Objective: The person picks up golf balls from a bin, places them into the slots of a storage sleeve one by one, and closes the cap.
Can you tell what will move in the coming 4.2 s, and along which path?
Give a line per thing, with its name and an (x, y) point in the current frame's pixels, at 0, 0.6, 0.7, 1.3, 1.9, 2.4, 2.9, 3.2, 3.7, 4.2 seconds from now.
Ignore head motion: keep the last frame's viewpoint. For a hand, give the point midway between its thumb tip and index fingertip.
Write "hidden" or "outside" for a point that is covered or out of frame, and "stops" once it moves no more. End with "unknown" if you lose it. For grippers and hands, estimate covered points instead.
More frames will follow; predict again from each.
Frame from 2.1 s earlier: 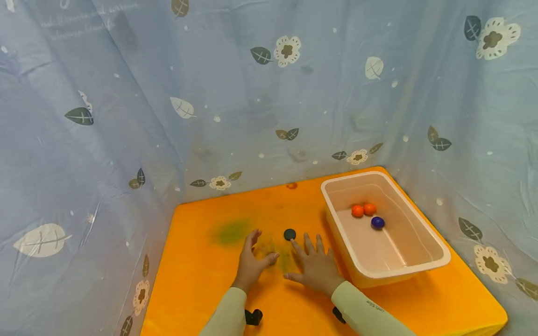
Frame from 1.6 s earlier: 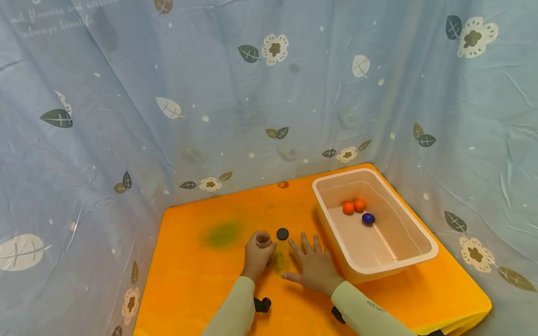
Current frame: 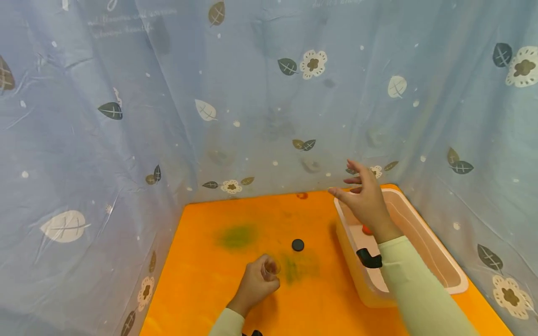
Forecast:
clear plastic storage sleeve: (271, 270) (270, 272) (270, 271) (271, 272) (271, 272) (271, 271) (276, 272) (278, 268) (280, 261) (281, 259)
orange golf ball: (367, 230) (367, 230) (367, 230) (367, 230) (365, 227) (363, 225) (369, 201) (365, 185) (323, 202) (291, 236)
left hand: (278, 278) (278, 281) (278, 281) (279, 282) (280, 280) (279, 280) (284, 281) (286, 278) (287, 268) (289, 267)
right hand: (340, 175) (367, 196) (369, 203) (370, 227) unknown

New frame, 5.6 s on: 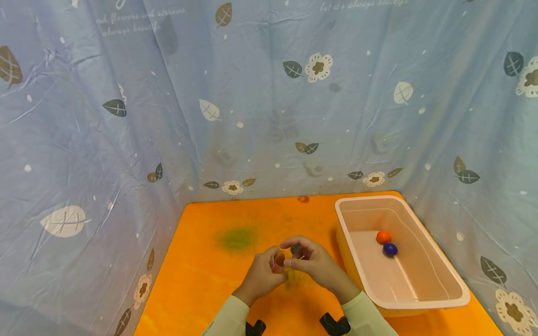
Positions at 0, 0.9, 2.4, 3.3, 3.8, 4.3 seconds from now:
clear plastic storage sleeve: (279, 262) (276, 266) (273, 265) (267, 265) stops
orange golf ball: (383, 237) (383, 237) (383, 237) (375, 230) (371, 228) (374, 224)
right hand: (286, 255) (341, 194) (381, 203) (373, 222) (372, 234) (374, 230)

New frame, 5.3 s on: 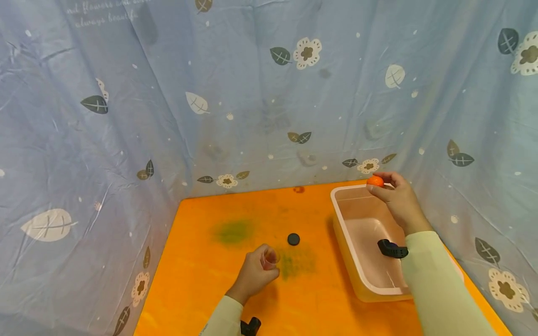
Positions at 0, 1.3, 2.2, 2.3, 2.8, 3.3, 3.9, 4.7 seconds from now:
orange golf ball: (375, 183) (296, 231) (279, 246) (279, 246) (270, 265) stops
right hand: (372, 181) (294, 233) (277, 246) (277, 247) (283, 240) (287, 236) (335, 206) (381, 189)

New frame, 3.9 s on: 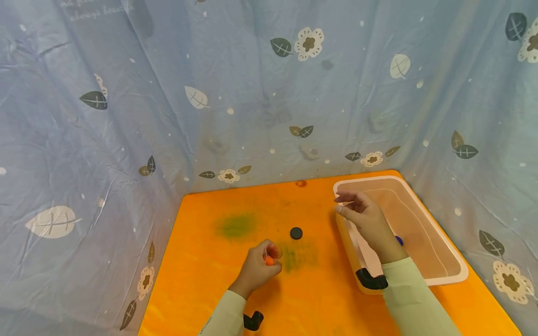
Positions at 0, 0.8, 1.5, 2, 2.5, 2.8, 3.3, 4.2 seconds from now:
blue golf ball: (398, 241) (398, 241) (398, 241) (398, 241) (398, 241) (388, 234) (372, 225) (369, 193)
right hand: (338, 201) (386, 184) (385, 196) (384, 218) (383, 226) (377, 233) (373, 229) (367, 191)

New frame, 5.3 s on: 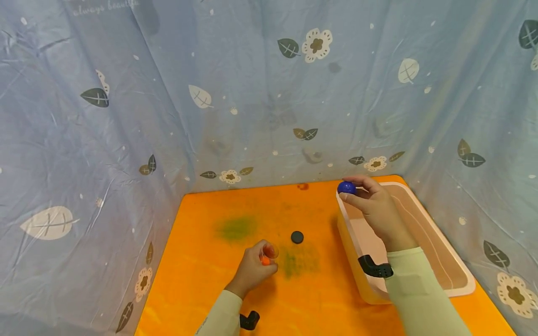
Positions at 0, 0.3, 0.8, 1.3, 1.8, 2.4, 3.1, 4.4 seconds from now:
clear plastic storage sleeve: (269, 255) (271, 255) (269, 258) (270, 257) (270, 257) (269, 258) (266, 259) (258, 260)
blue golf ball: (346, 189) (331, 193) (290, 222) (277, 235) (274, 247) (269, 255) (266, 256) (258, 258)
right hand: (344, 187) (328, 193) (286, 222) (275, 236) (272, 248) (274, 243) (289, 222) (294, 235)

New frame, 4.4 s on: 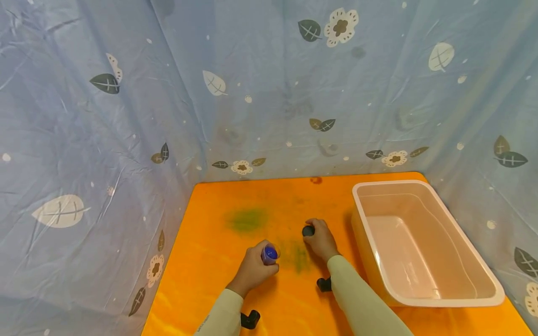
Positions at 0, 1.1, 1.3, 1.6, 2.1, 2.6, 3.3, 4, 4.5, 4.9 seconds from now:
clear plastic storage sleeve: (269, 256) (274, 256) (274, 256) (276, 255) (278, 254) (276, 253) (277, 255) (280, 256) stops
round black cap: (308, 231) (311, 225) (309, 220) (308, 215) (303, 218) (285, 240) (282, 248) (286, 252) stops
left hand: (279, 262) (284, 262) (284, 262) (287, 262) (288, 260) (288, 259) (290, 255) (292, 262) (293, 265) (294, 259)
right hand: (306, 231) (309, 226) (307, 220) (305, 215) (299, 220) (282, 243) (280, 253) (283, 258) (284, 262) (283, 256)

